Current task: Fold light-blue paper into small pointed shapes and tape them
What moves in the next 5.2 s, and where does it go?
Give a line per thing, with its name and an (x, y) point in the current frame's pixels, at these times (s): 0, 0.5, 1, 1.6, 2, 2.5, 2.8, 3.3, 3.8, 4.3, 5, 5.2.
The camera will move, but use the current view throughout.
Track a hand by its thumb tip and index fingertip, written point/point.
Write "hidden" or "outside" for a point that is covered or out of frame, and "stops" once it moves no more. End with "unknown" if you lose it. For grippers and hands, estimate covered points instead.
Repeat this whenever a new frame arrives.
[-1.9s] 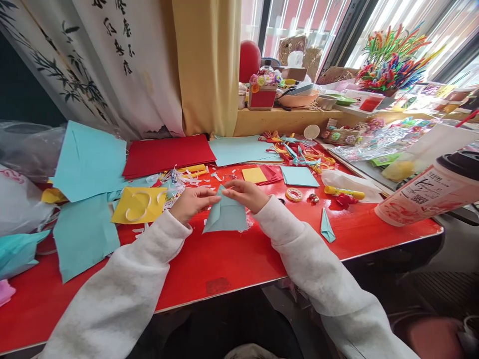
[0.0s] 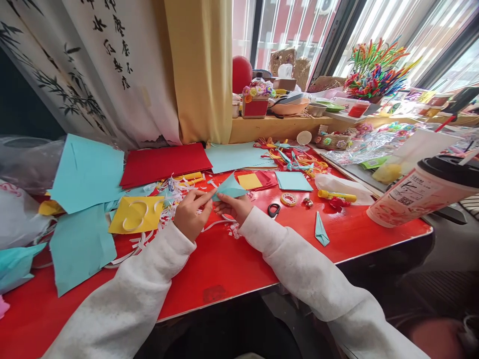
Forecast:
light-blue origami paper: (229, 188) (232, 186) (228, 187) (230, 185) (232, 184) (219, 193) (212, 193) (207, 190) (206, 202) (225, 207) (215, 210) (216, 210)
left hand: (210, 201)/(217, 189) (213, 198)/(216, 189) (215, 198)/(214, 205) (219, 201)/(215, 209) (218, 200)/(217, 208) (212, 194)/(211, 199) (208, 194)/(205, 198) (210, 198)/(208, 202) (205, 194)/(195, 176) (221, 205)/(221, 205) (215, 200)/(214, 195) (214, 200)/(214, 195)
right hand: (216, 194)/(217, 197) (219, 193)/(220, 197) (216, 194)/(218, 203) (220, 190)/(221, 200) (220, 190)/(222, 201) (211, 202)/(217, 209) (206, 214)/(209, 216) (207, 211)/(213, 215) (214, 212)/(220, 215) (224, 189)/(223, 192) (217, 204)/(212, 201) (218, 206)/(212, 202)

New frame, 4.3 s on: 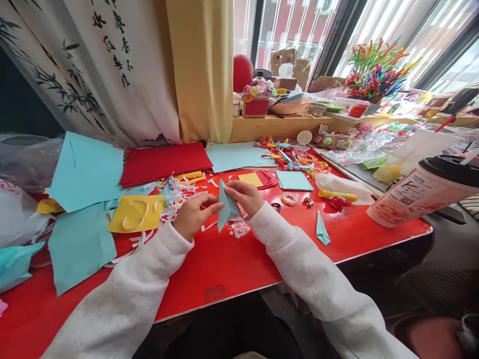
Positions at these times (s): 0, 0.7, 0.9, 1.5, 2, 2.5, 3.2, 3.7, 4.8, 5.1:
light-blue origami paper: (227, 206) (217, 209) (218, 209) (216, 208) (216, 207) (217, 209) (214, 220) (209, 224) (221, 202) (232, 195)
left hand: (222, 204)/(223, 204) (216, 199)/(215, 194) (216, 199)/(215, 195) (216, 200)/(214, 196) (214, 198)/(213, 197) (215, 199)/(215, 197) (215, 198)/(211, 204) (209, 196)/(205, 204) (216, 201)/(215, 190) (220, 210)/(229, 202)
right hand: (225, 188)/(224, 191) (219, 203)/(213, 200) (219, 205)/(213, 201) (216, 205)/(215, 211) (217, 201)/(216, 208) (216, 206)/(219, 210) (211, 219)/(218, 221) (212, 225)/(220, 223) (224, 191)/(225, 192) (230, 186)/(232, 185)

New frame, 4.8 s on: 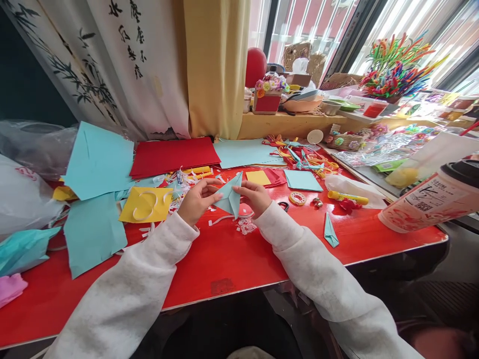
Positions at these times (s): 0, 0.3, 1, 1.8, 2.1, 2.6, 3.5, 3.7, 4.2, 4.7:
light-blue origami paper: (231, 197) (241, 191) (230, 188) (226, 186) (224, 186) (225, 186) (225, 186) (227, 186) (226, 187) (224, 188)
left hand: (226, 196)/(224, 185) (229, 205)/(238, 197) (227, 199)/(227, 200) (223, 192)/(221, 197) (222, 192)/(219, 197) (223, 194)/(217, 186) (226, 193)/(224, 195) (226, 193)/(225, 195) (226, 193)/(224, 198) (225, 193)/(220, 200)
right hand: (234, 187)/(234, 187) (240, 181)/(241, 181) (231, 202)/(229, 194) (228, 201)/(229, 192) (227, 200)/(228, 191) (225, 201)/(229, 192) (230, 190)/(230, 192) (232, 187)/(231, 190) (228, 191)/(230, 194) (222, 203)/(224, 204)

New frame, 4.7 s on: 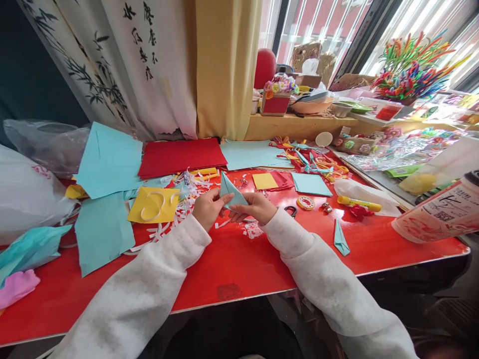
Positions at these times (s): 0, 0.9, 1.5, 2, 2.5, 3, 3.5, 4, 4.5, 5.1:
light-blue origami paper: (231, 192) (232, 189) (225, 182) (228, 187) (237, 197) (237, 197) (237, 197) (226, 189) stops
left hand: (232, 198)/(227, 205) (234, 197)/(226, 204) (225, 191)/(223, 195) (227, 192)/(228, 189) (230, 193)/(228, 186) (230, 195)/(227, 195) (233, 198)/(230, 191) (225, 189)/(225, 189) (232, 197)/(228, 193) (233, 200)/(230, 182)
right hand: (230, 208)/(231, 209) (232, 204)/(235, 200) (248, 190)/(241, 176) (245, 188)/(239, 181) (237, 197)/(235, 199) (239, 194)/(236, 198) (236, 195)/(237, 198) (244, 200)/(234, 200) (237, 208)/(233, 208) (234, 203)/(233, 200)

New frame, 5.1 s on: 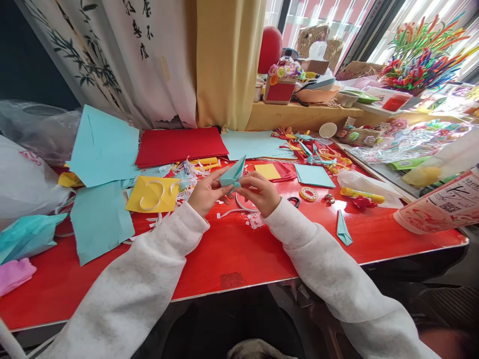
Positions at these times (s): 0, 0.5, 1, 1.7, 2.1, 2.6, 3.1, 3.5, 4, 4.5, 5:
light-blue origami paper: (233, 175) (236, 174) (234, 176) (237, 179) (237, 178) (235, 174) (233, 180) (228, 186) (228, 190) (231, 189) (233, 196)
left hand: (237, 187)/(234, 168) (241, 189)/(239, 175) (235, 182)/(237, 182) (241, 191)/(240, 188) (240, 191)/(240, 188) (239, 188)/(235, 185) (234, 184)/(233, 187) (234, 185)/(232, 184) (229, 181)/(224, 183) (234, 188)/(231, 186) (232, 188)/(226, 189)
right hand: (238, 190)/(236, 188) (238, 186)/(239, 187) (237, 188)/(237, 186) (237, 187)/(240, 191) (237, 186)/(240, 191) (238, 184)/(242, 188) (236, 186)/(240, 193) (233, 191)/(235, 196) (231, 194)/(234, 199) (235, 190)/(240, 196) (234, 195)/(244, 200)

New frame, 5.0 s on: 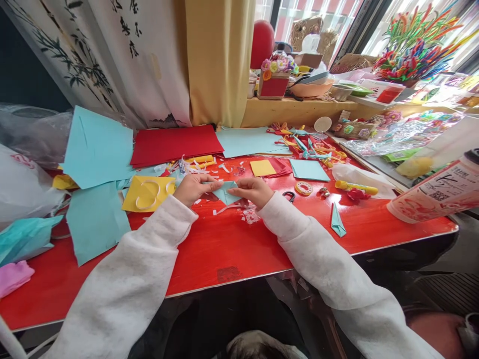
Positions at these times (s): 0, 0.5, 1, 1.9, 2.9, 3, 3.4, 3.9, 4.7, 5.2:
light-blue origami paper: (227, 192) (224, 205) (224, 197) (230, 190) (232, 191) (232, 191) (232, 193) (229, 196) (233, 198) (232, 199)
left hand: (225, 184)/(221, 186) (230, 193)/(230, 191) (229, 188)/(227, 189) (225, 190)/(227, 181) (225, 185)/(230, 179) (225, 182)/(230, 180) (227, 188)/(228, 182) (227, 189)/(228, 186) (229, 189)/(226, 192) (227, 188)/(225, 192)
right hand: (228, 192)/(239, 196) (225, 201)/(236, 203) (226, 193)/(232, 197) (232, 186)/(230, 178) (236, 185)/(239, 185) (236, 185)/(240, 185) (234, 188)/(240, 188) (229, 192)/(232, 189) (227, 192)/(229, 198) (227, 193)/(227, 196)

